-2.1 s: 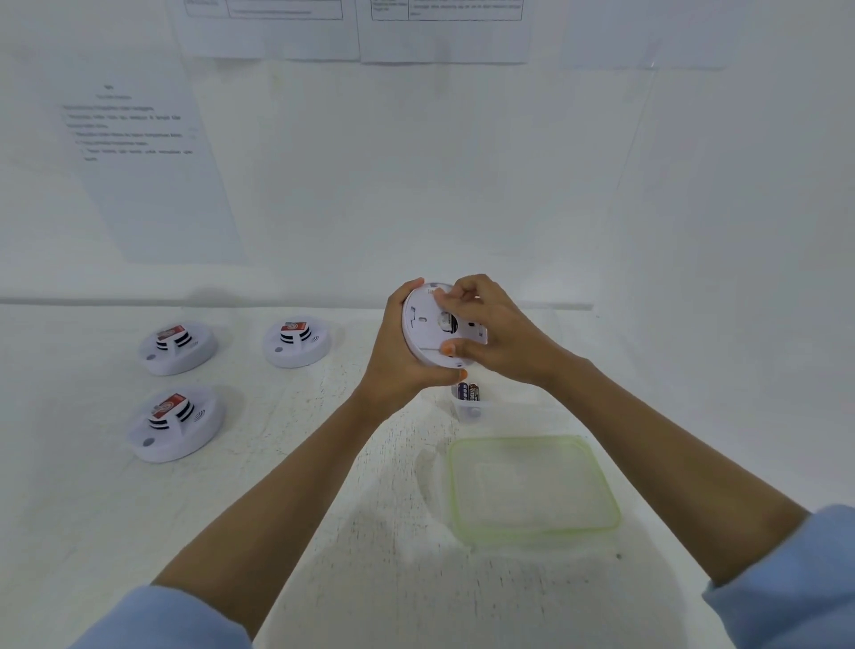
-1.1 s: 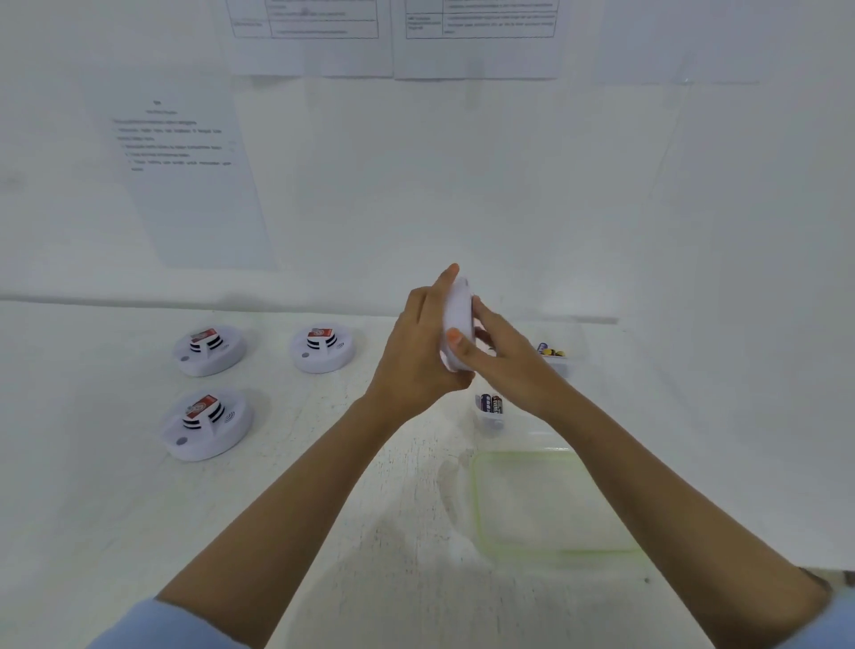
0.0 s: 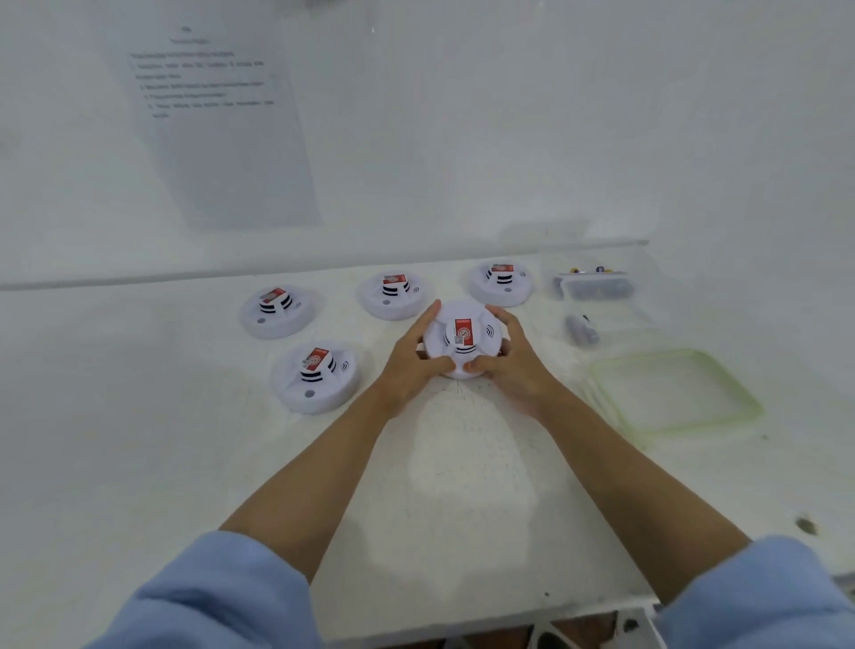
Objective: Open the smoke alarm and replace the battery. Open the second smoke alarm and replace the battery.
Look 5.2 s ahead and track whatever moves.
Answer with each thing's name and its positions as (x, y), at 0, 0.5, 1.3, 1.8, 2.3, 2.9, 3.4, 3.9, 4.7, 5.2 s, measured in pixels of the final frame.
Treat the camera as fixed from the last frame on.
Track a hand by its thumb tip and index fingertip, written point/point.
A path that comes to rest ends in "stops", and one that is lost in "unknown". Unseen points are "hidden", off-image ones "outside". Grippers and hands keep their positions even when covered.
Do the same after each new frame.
left hand: (457, 360)/(439, 304) (456, 361)/(441, 303) (455, 361)/(443, 304) (449, 361)/(448, 312) (448, 362)/(448, 313) (449, 361)/(447, 312) (448, 362)/(447, 313) (449, 363)/(448, 313) (452, 357)/(447, 314) (453, 349)/(446, 321)
right hand: (462, 366)/(480, 311) (459, 367)/(481, 314) (460, 366)/(479, 315) (483, 362)/(474, 319) (483, 361)/(473, 318) stops

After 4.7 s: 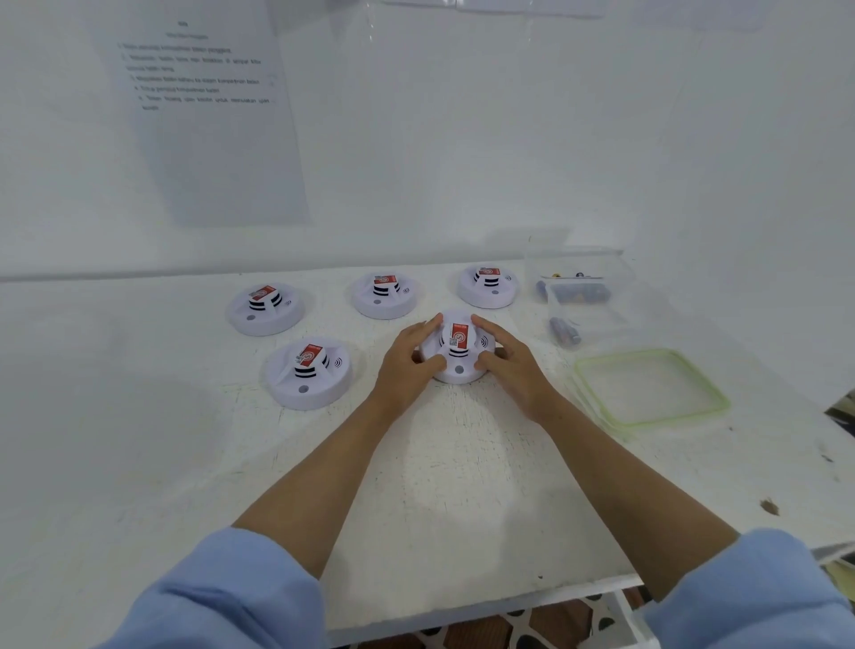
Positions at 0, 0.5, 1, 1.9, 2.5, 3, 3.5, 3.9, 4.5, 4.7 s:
white round smoke alarm: (486, 285) (486, 285) (486, 285) (485, 283) (505, 238) (572, 238) (589, 234) (586, 250) (591, 242) (588, 243)
white mounting plate: hidden hidden hidden hidden hidden hidden (597, 229) (590, 246) (596, 240) (594, 240)
left hand: (443, 355)/(438, 313) (445, 348)/(437, 320) (458, 309)/(438, 280) (506, 304)/(474, 283) (533, 264)/(488, 229) (601, 273)/(557, 230) (600, 278)/(559, 207) (604, 297)/(562, 225) (605, 280)/(573, 214) (603, 279)/(569, 215)
right hand: (476, 359)/(471, 319) (474, 353)/(471, 327) (489, 302)/(492, 277) (488, 279)/(493, 265) (504, 233)/(506, 216) (616, 209)/(604, 193) (608, 236)/(597, 224) (601, 254)/(599, 230) (602, 267)/(599, 213) (596, 267)/(589, 217)

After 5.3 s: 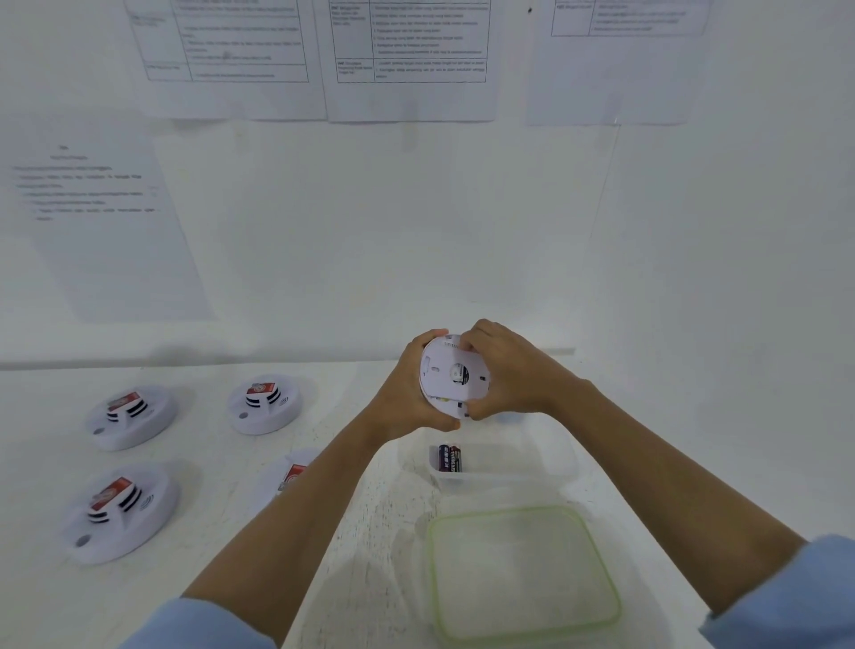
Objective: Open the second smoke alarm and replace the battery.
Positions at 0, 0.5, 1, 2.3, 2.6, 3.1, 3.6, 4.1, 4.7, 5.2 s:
white round smoke alarm: (457, 375) (461, 375) (454, 377) (427, 465) (426, 432) (437, 412) (444, 403) (438, 396) (424, 385) (429, 390)
white mounting plate: (458, 373) (462, 371) (463, 370) (517, 575) stops
black AA battery: hidden hidden hidden (444, 476) (441, 440) (453, 412) (461, 402) (454, 402) (482, 431) (468, 461)
black AA battery: hidden hidden hidden (461, 491) (454, 451) (463, 417) (464, 409) (466, 403) (447, 390) (451, 394)
left hand: (463, 425)/(449, 341) (467, 423)/(452, 341) (463, 427)/(445, 343) (434, 552)/(412, 418) (433, 510)/(418, 384) (443, 481)/(431, 372) (452, 467)/(438, 367) (447, 456)/(430, 361) (431, 442)/(412, 349) (437, 445)/(415, 353)
right hand: (464, 409)/(465, 354) (470, 407)/(464, 345) (474, 406)/(467, 348) (441, 517)/(432, 441) (437, 467)/(434, 406) (451, 429)/(446, 394) (476, 424)/(470, 413) (452, 421)/(443, 383) (478, 459)/(482, 422) (471, 426)/(469, 431)

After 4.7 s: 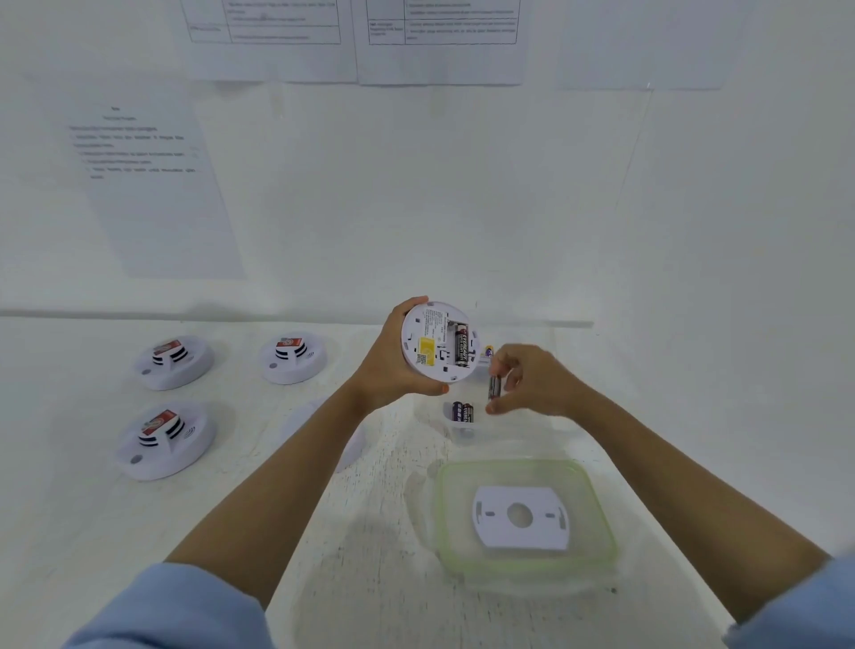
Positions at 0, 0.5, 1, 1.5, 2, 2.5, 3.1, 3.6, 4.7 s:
white round smoke alarm: (441, 341) (446, 347) (453, 345) (450, 338) (435, 324) (431, 307) (425, 305) (446, 317) (440, 305)
black AA battery: (494, 387) (480, 416) stops
black AA battery: (462, 344) (466, 349) (475, 351) (477, 334) (490, 415) stops
blue and yellow AA battery: hidden hidden hidden hidden hidden hidden (475, 304) (459, 314) (450, 305)
left hand: (446, 394)/(431, 308) (451, 397)/(434, 312) (465, 397)/(444, 309) (460, 389)/(437, 304) (447, 371)/(421, 292) (442, 351)/(415, 281) (437, 349)/(412, 280) (460, 362)/(436, 287) (452, 354)/(427, 280)
right hand: (489, 413)/(495, 378) (485, 384)/(482, 388) (468, 330)/(477, 330) (474, 321)/(486, 317) (490, 410)/(498, 414) (458, 354)/(472, 352) (470, 304)/(470, 292) (455, 318)/(456, 314) (472, 347)/(474, 348)

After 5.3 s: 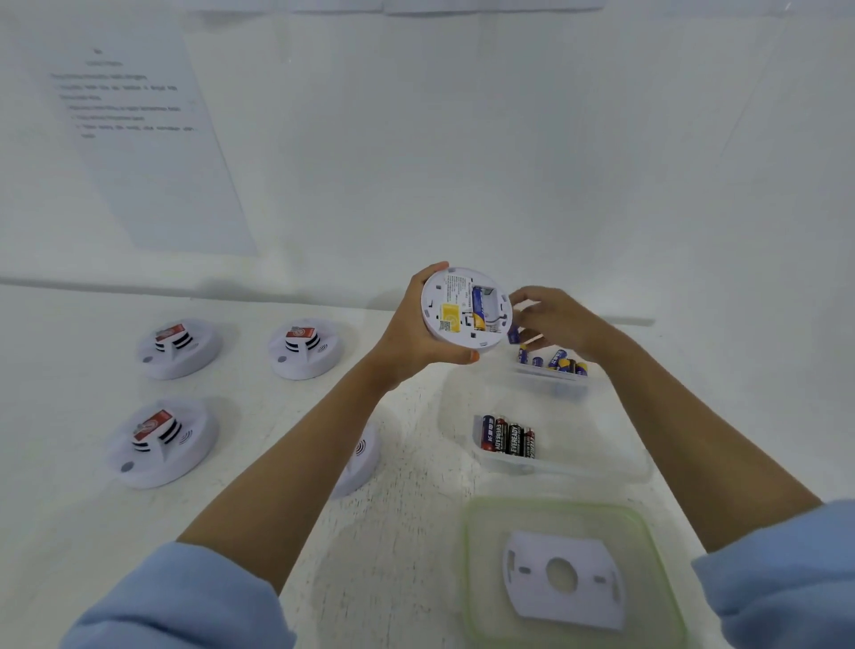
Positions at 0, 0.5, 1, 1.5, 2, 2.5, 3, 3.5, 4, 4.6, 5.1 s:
white round smoke alarm: (466, 309) (479, 319) (492, 330) (489, 321) (497, 327) (494, 331) (493, 331) (498, 327) (498, 325) (490, 319) (495, 316)
blue and yellow AA battery: (477, 308) (492, 319) (505, 330) (502, 318) (513, 324) (510, 330) (510, 328) (513, 323) (513, 320) (503, 313) (510, 308)
blue and yellow AA battery: (514, 332) (525, 298) (522, 315) (530, 303) (527, 329) (524, 336) (524, 334) (526, 321) (531, 311) (518, 311) (525, 310)
left hand: (476, 361)/(454, 275) (489, 379)/(467, 282) (499, 391)/(480, 291) (501, 383)/(476, 280) (508, 391)/(487, 285) (507, 395)/(484, 291) (506, 393)/(483, 291) (509, 391)/(488, 285) (508, 388)/(487, 284) (504, 379)/(474, 278) (509, 380)/(481, 276)
right hand: (507, 316)/(501, 316) (528, 302)/(511, 285) (528, 309)/(507, 278) (524, 309)/(516, 288) (523, 351)/(511, 308) (518, 362)/(518, 319) (516, 365)/(516, 315) (516, 353)/(527, 302) (516, 334)/(538, 296) (510, 330)/(511, 286) (515, 327)/(515, 287)

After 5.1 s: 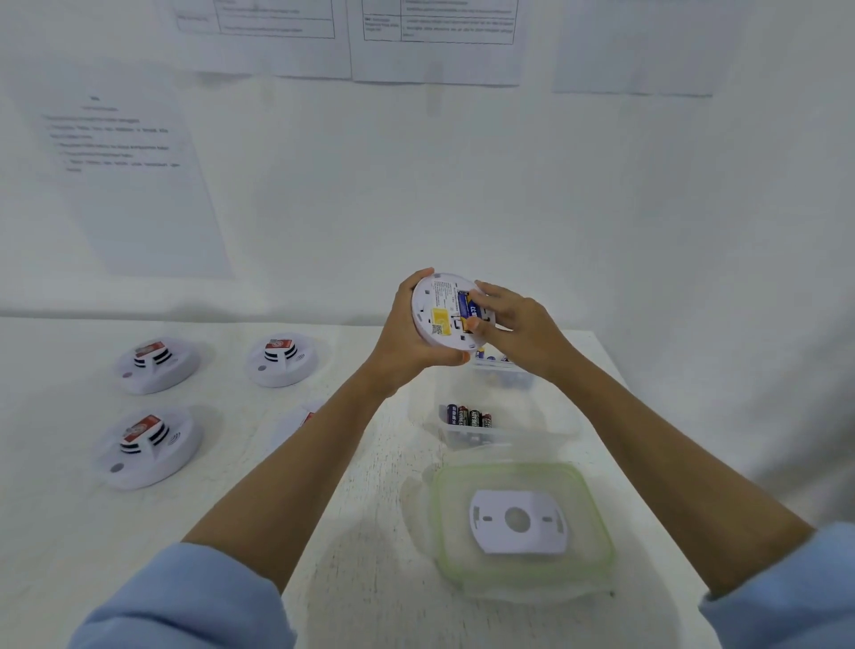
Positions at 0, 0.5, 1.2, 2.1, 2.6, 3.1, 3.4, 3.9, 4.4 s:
white round smoke alarm: (452, 312) (442, 361) (436, 434) (433, 352) (446, 335) (449, 337) (447, 334) (432, 323) (402, 336)
white mounting plate: (517, 521) (517, 521) (511, 517) (443, 346) (451, 331) (454, 334) (451, 331) (441, 320) hidden
blue and yellow AA battery: (464, 305) (456, 362) (451, 434) hidden hidden hidden hidden hidden hidden
blue and yellow AA battery: (476, 308) (468, 363) (465, 436) hidden hidden hidden hidden hidden hidden
left hand: (466, 362)/(439, 282) (453, 420)/(432, 326) (448, 509)/(423, 388) (447, 411)/(434, 314) (453, 389)/(445, 300) (457, 391)/(446, 302) (459, 389)/(439, 300) (455, 360)/(434, 286) (392, 348)/(377, 310)
right hand: (468, 321)/(467, 290) (466, 394)/(474, 329) (516, 550)/(498, 476) (439, 373)/(425, 314) (447, 364)/(432, 308) (452, 361)/(437, 310) (446, 357)/(438, 304) (427, 349)/(427, 301) (412, 335)/(427, 299)

